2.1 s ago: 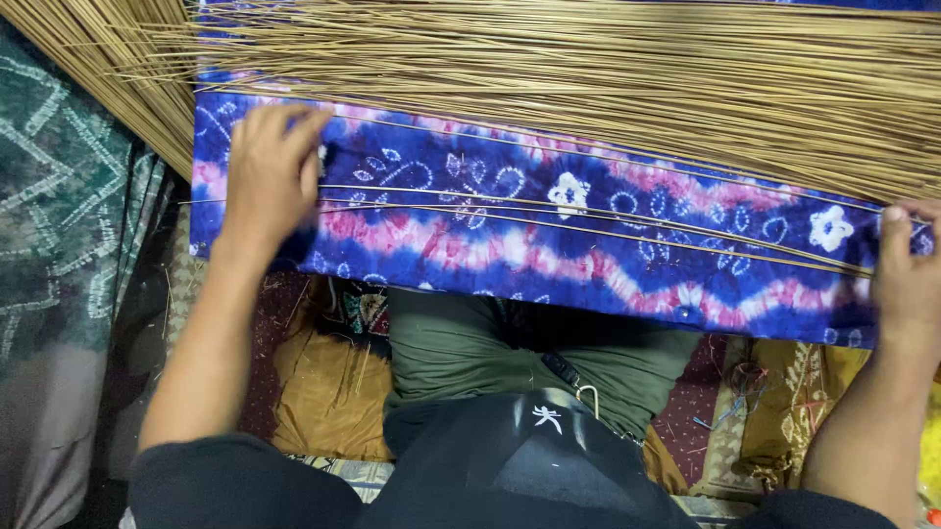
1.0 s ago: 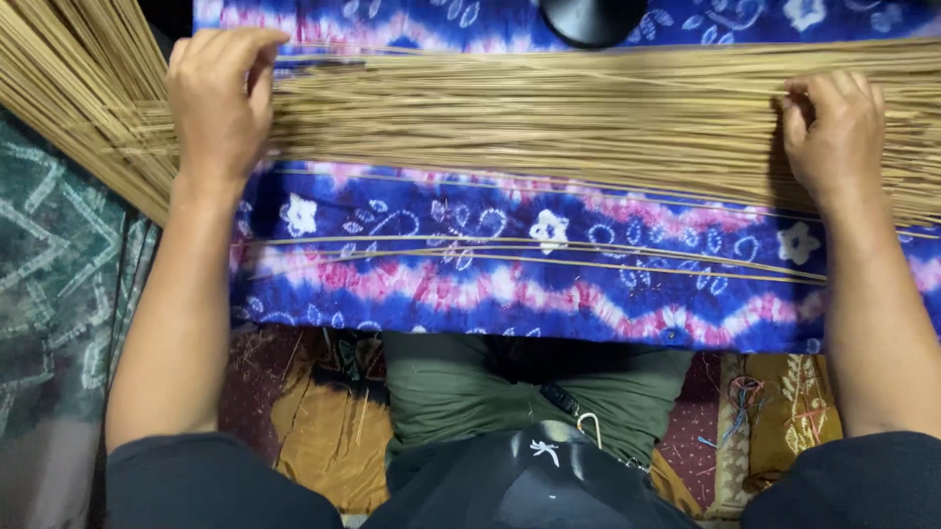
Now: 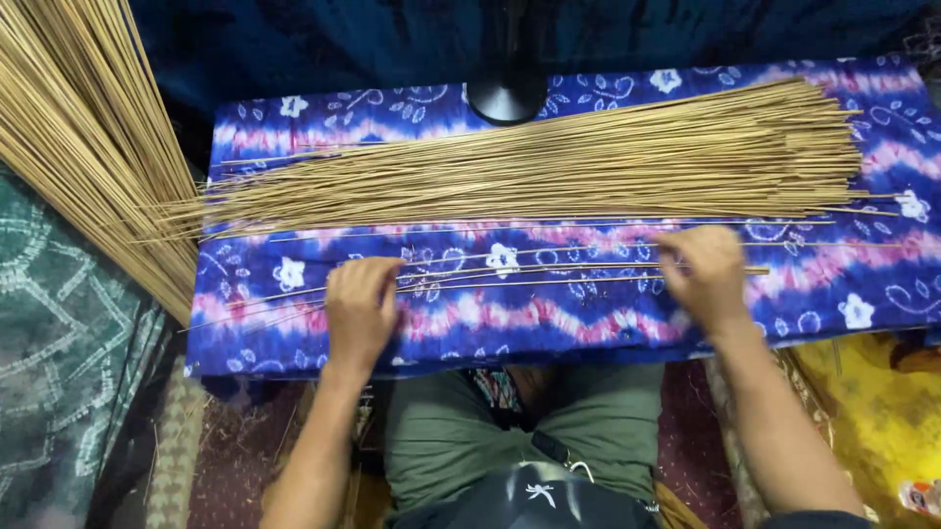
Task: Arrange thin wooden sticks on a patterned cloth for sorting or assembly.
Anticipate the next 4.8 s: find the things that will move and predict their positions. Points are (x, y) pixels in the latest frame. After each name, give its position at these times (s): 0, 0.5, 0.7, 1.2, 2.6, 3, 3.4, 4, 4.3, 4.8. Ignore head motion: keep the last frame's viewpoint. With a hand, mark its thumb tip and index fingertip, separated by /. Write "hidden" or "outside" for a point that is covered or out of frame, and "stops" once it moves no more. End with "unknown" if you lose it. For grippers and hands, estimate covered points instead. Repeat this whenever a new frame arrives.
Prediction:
thin wooden stick: (573, 248) (555, 248) (566, 253) (562, 237) (581, 241) (587, 242) (581, 236) (566, 234) (562, 233) (548, 238)
left hand: (393, 278)/(404, 265) (458, 261)/(466, 249) (448, 262)/(457, 255) (436, 254)/(442, 248) (438, 257)/(446, 234) (444, 259)/(454, 242) (440, 262)/(448, 245) (436, 258)/(444, 243) (430, 260)/(441, 246) (442, 261)/(450, 247)
right hand: (663, 251)/(654, 239) (492, 254)/(479, 249) (477, 257)/(464, 254) (472, 245)/(457, 243) stops

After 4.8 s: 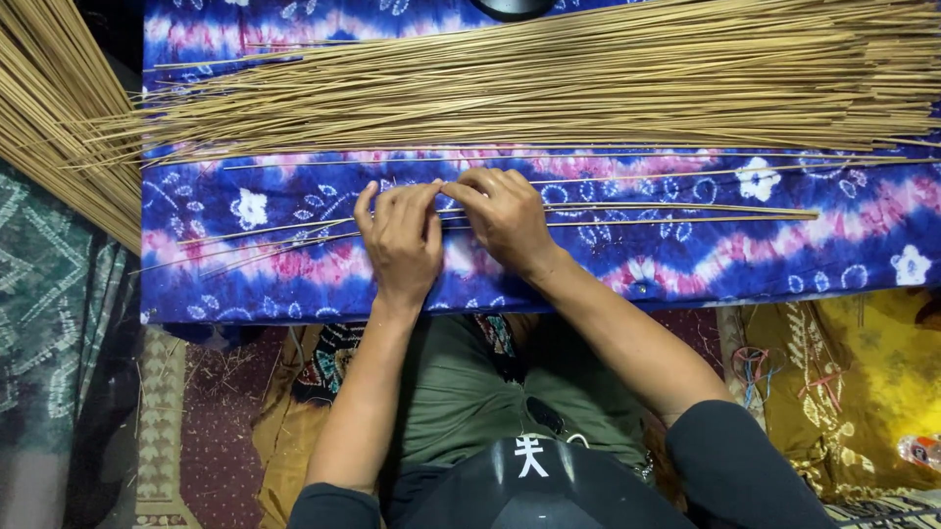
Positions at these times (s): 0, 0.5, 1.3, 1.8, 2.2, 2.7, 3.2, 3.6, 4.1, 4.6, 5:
thin wooden stick: (559, 181) (539, 178) (521, 175) (492, 182) (468, 182) (459, 184) (438, 184) (421, 186) (416, 187) (398, 193) (391, 195)

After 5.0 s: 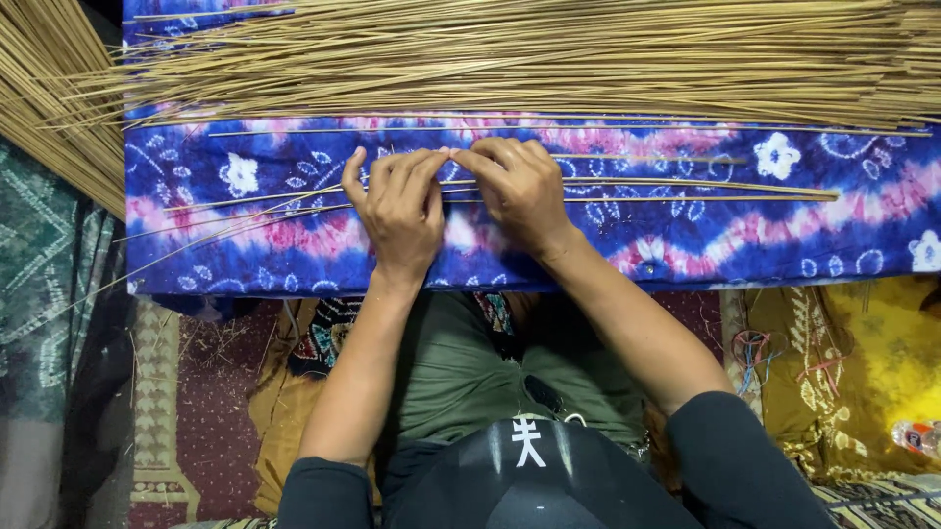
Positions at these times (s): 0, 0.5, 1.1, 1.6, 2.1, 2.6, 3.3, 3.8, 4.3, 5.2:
thin wooden stick: (388, 162) (416, 185) (418, 203) (405, 193) (388, 200) (368, 198) (356, 207) (362, 198) (387, 174) (445, 131)
left hand: (431, 170)/(448, 155) (489, 188)/(506, 175) (531, 209)/(555, 189) (542, 194)/(570, 173) (537, 193)/(561, 171) (545, 190)/(553, 181) (500, 201)/(519, 182) (558, 192)/(582, 172) (479, 180)/(498, 154) (238, 205)/(252, 163)
right hand: (475, 161)/(454, 159) (540, 181)/(521, 172) (602, 200)/(578, 191) (604, 184)/(581, 177) (599, 179)/(589, 167) (602, 182)/(609, 165) (633, 183)/(649, 169) (661, 173)/(653, 162) (701, 172)/(717, 155) (866, 164)/(861, 148)

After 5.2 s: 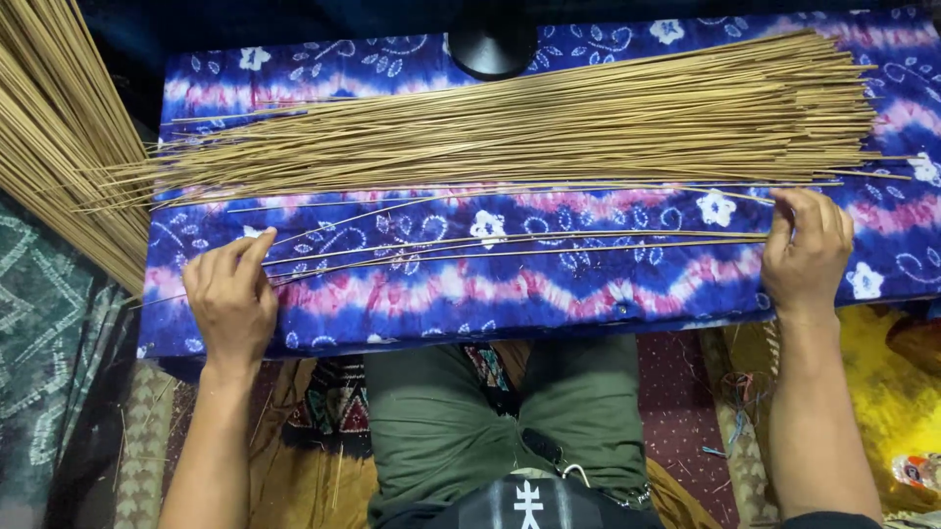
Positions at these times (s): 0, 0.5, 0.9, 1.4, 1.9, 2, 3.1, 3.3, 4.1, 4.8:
thin wooden stick: (434, 197) (434, 221) (442, 232) (444, 227) (443, 239) (442, 241) (485, 219) (486, 242) (482, 221) (451, 241)
left hand: (253, 266)/(269, 229) (237, 258)/(259, 230) (237, 256)/(263, 231) (234, 242)/(249, 231) (223, 250)/(243, 235) (226, 245)/(244, 234) (181, 262)/(191, 246) (173, 264)/(188, 249) (160, 268)/(173, 249) (216, 257)/(219, 247)
right hand: (783, 208)/(776, 196) (790, 226)/(770, 199) (807, 223)/(784, 202) (814, 225)/(792, 205) (818, 222)/(797, 209) (818, 221)/(795, 208) (853, 213)/(838, 199) (847, 217)/(834, 208) (830, 217)/(812, 198) (775, 227)/(756, 213)

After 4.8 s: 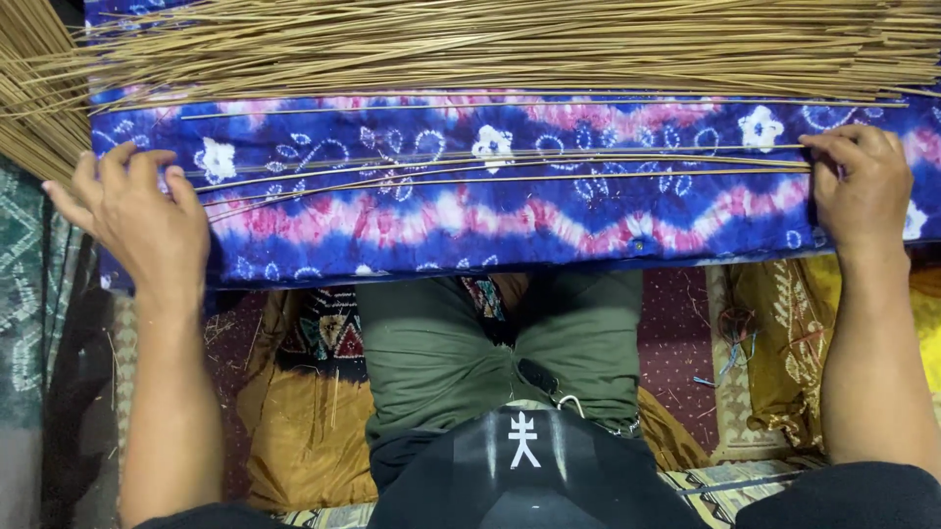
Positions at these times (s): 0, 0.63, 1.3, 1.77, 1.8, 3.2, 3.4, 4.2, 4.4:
left hand: (171, 175)/(173, 163) (329, 189)/(331, 170) (329, 195)/(342, 184) (332, 198)/(339, 191) (331, 199)/(337, 191) (322, 200)/(333, 193) (324, 203)/(334, 190) (322, 205)/(332, 187) (314, 204)/(326, 182)
right hand: (823, 154)/(804, 136) (793, 168)/(785, 151) (805, 182)/(789, 159) (801, 179)/(791, 168) (801, 180)/(793, 168) (788, 186)/(770, 162) (782, 183)/(768, 167) (790, 190)/(771, 158) (801, 195)/(776, 155)

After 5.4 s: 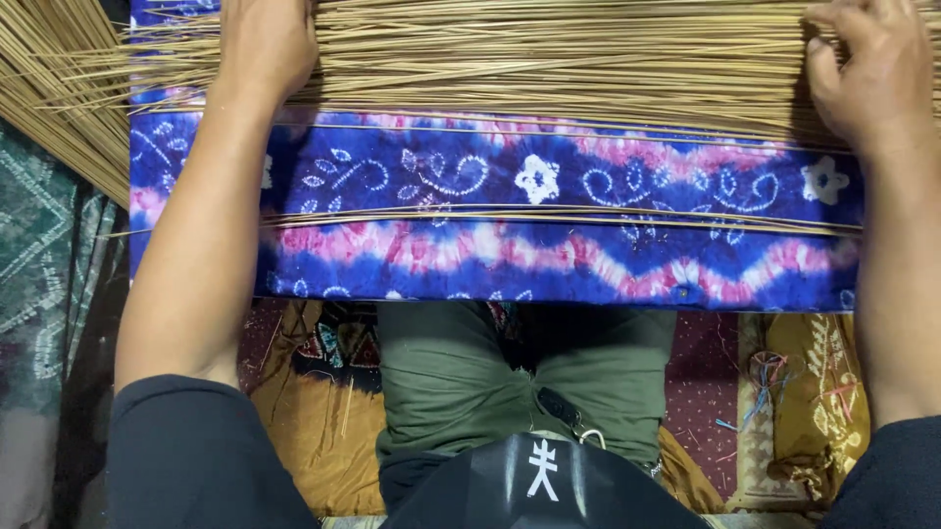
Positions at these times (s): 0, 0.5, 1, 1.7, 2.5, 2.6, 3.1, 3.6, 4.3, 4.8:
thin wooden stick: hidden hidden hidden hidden (542, 88) (548, 102) (581, 213) (609, 185) (550, 162) (554, 171)
left hand: (300, 11)/(302, 6) (290, 103)/(293, 87) (308, 107)/(306, 97) (286, 99)/(297, 77) (259, 105)/(274, 93) (268, 115)/(279, 101) (406, 218)/(427, 209) (442, 183)/(447, 171) (416, 171)/(417, 165) (422, 173)/(422, 167)
right hand: (819, 41)/(810, 13) (773, 92)/(777, 83) (746, 104)/(742, 83) (743, 103)/(741, 81) (849, 98)/(831, 89) (863, 111)/(843, 110) (649, 220)/(625, 207) (473, 182)/(454, 177) (448, 167)/(438, 167) (439, 166)/(438, 166)

